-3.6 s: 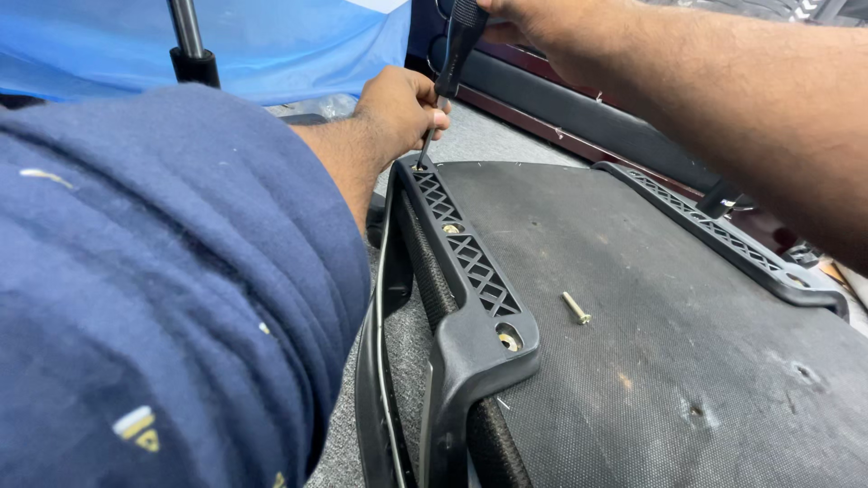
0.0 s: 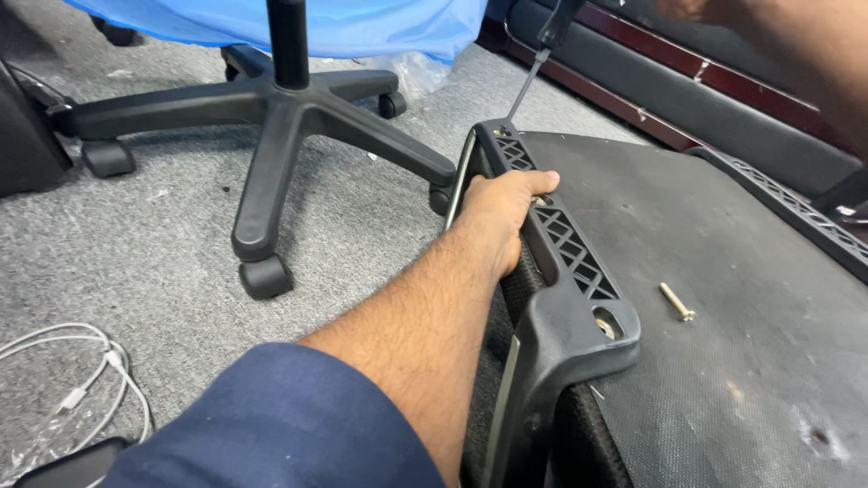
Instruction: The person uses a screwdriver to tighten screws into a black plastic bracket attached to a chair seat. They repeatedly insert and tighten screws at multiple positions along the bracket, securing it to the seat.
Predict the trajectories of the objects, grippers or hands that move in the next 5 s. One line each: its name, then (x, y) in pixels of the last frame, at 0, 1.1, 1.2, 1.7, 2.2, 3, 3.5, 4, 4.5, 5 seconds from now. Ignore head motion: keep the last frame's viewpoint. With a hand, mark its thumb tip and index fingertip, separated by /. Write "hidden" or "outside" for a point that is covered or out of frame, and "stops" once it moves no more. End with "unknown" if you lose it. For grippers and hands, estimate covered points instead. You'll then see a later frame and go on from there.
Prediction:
black-handled screwdriver: hidden (541, 41) (541, 45) (543, 51) (712, 31) (799, 354) (795, 373) (789, 401) (750, 397) (719, 402)
brass-colored screw: (677, 302) (677, 302) (677, 302) (677, 302) (677, 302) (660, 275) (659, 287) (656, 306) (621, 308) (607, 316)
left hand: (553, 178)/(523, 181) (544, 174)/(516, 183) (543, 175)/(515, 183) (537, 179)/(510, 191) (530, 173)/(497, 164) (561, 190)/(580, 187) (514, 205)/(505, 226) (518, 223)/(489, 263) (519, 237)/(448, 271) (544, 239)/(474, 256)

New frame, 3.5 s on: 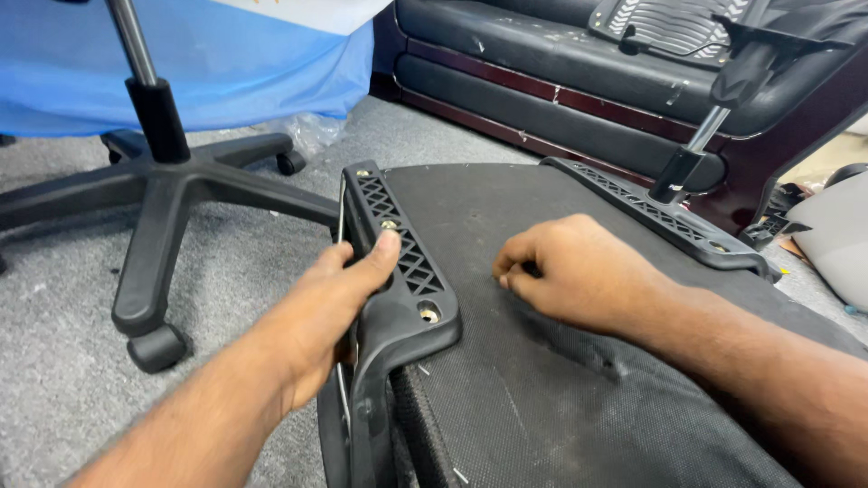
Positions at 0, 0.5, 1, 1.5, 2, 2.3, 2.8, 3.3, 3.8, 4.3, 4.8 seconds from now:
black-handled screwdriver: (622, 346) (602, 371) (582, 374) (568, 384) hidden hidden hidden hidden hidden hidden hidden
brass-colored screw: (470, 296) (434, 314) (422, 320) (423, 329) hidden hidden hidden hidden hidden hidden hidden
left hand: (384, 240)/(392, 258) (382, 256)/(388, 294) (389, 268)/(353, 308) (411, 267)/(373, 290) (408, 262)/(374, 292) (410, 265)/(374, 289) (395, 274)/(381, 295) (412, 292)/(374, 316) (408, 282)/(373, 292) (399, 280)/(373, 296) (398, 279)/(370, 295)
right hand: (499, 280)/(489, 271) (442, 278)/(451, 301) (426, 291)/(442, 310) (414, 311)/(432, 320) (418, 322)/(431, 309) (430, 324)/(445, 317) (416, 335)/(448, 319) (426, 309)/(440, 309) (405, 296)/(423, 284) (415, 301)/(416, 299) (403, 293)/(427, 296)

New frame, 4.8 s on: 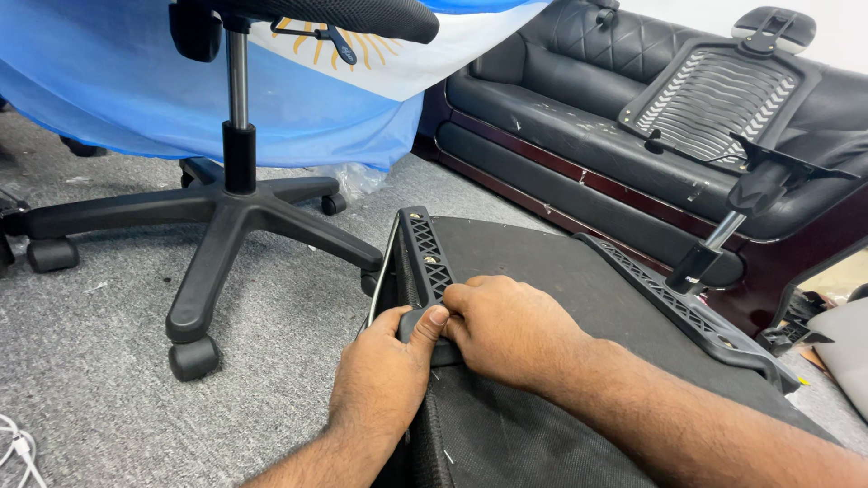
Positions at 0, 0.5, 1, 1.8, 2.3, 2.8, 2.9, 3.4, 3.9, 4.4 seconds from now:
black-handled screwdriver: hidden hidden hidden (570, 320) (590, 296) (600, 308) (608, 314) (591, 305) (569, 192) (522, 222)
left hand: (441, 309)/(407, 322) (440, 311)/(409, 322) (441, 306)/(410, 318) (471, 335)/(447, 336) (450, 323)/(453, 322) (471, 333)/(451, 306) (473, 336)/(451, 312) (448, 328)/(462, 316) (469, 330)/(457, 314) (448, 331)/(450, 311)
right hand: (445, 323)/(463, 329) (454, 332)/(456, 330) (453, 328)/(457, 326) (520, 253)/(530, 213) (578, 241)/(632, 169) (587, 330)/(581, 298) (583, 339)/(570, 320) (562, 342)/(544, 355) (521, 226)/(502, 246) (484, 264)/(474, 282)

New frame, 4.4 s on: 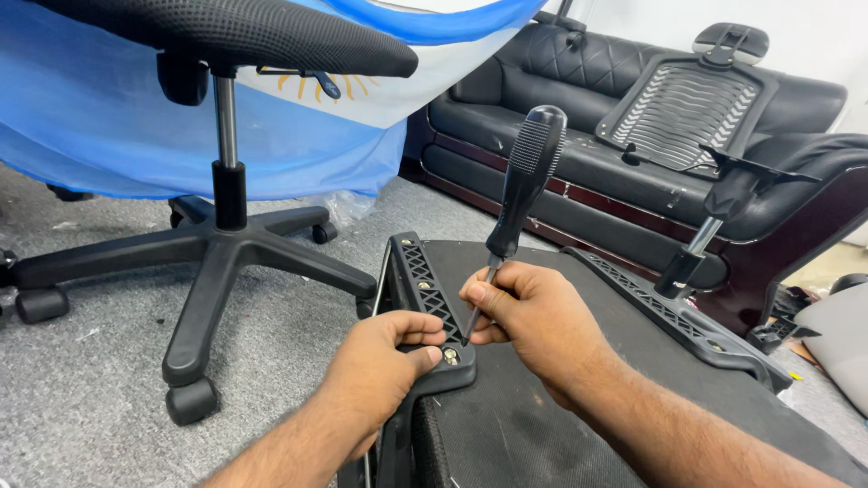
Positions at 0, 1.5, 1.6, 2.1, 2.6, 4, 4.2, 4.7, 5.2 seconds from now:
black-handled screwdriver: (503, 241) (461, 258) (459, 259) (472, 256) (480, 254) (479, 253) (476, 253) (470, 256) (467, 251)
left hand: (439, 352)/(441, 331) (453, 354)/(448, 332) (465, 361)/(445, 332) (462, 361)/(446, 346) (468, 350)/(450, 347) (454, 347)/(445, 350) (458, 340)/(449, 332) (473, 298)/(459, 301) (471, 301)/(459, 300)
right hand: (470, 285)/(462, 302) (442, 308)/(443, 320) (439, 309)/(445, 319) (436, 304)/(457, 323) (436, 306)/(475, 322) (486, 212)/(488, 132) (482, 215)/(495, 128) (470, 217)/(494, 127) (470, 217)/(488, 123)

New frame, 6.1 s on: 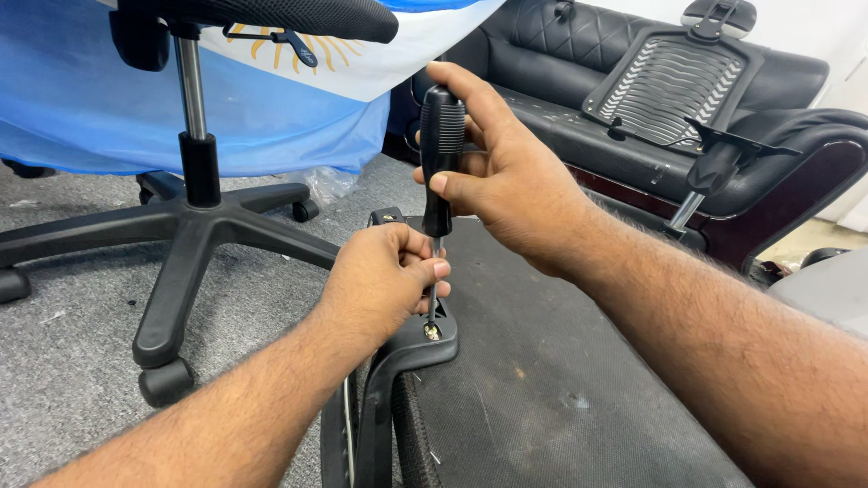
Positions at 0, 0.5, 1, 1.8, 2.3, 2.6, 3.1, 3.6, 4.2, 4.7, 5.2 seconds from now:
black-handled screwdriver: (437, 222) (431, 224) (430, 222) (437, 220) (462, 222) (464, 224) (460, 225) (452, 224) (462, 225) stops
left hand: (444, 261)/(442, 264) (433, 261)/(451, 268) (437, 279)/(438, 278) (449, 280)/(439, 281) (463, 282)/(459, 282) (454, 279)/(464, 281) (462, 283)/(457, 280) (451, 273)/(460, 282) (459, 281)/(455, 276) (456, 280)/(459, 287) (450, 279)/(466, 284)
right hand: (430, 186)/(434, 65) (411, 183)/(421, 63) (403, 185)/(418, 67) (429, 163)/(440, 84) (462, 173)/(481, 85) (453, 181)/(486, 83) (438, 176)/(465, 85) (433, 173)/(446, 82) (446, 180)/(482, 89) stops

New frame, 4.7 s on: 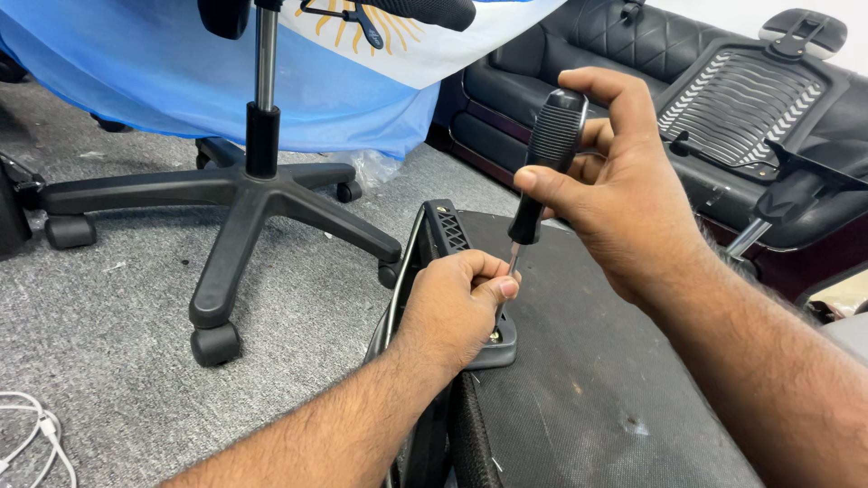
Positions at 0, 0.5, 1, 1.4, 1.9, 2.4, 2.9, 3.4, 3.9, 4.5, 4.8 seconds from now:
right hand: (531, 178)/(569, 84) (525, 179)/(576, 86) (545, 162)/(580, 85) (526, 170)/(567, 87) (527, 195)/(569, 98) (542, 177)/(575, 77) (545, 188)/(573, 83) (545, 176)/(581, 75) (538, 193)/(569, 77) (544, 181)/(572, 83) (530, 185)/(567, 89)

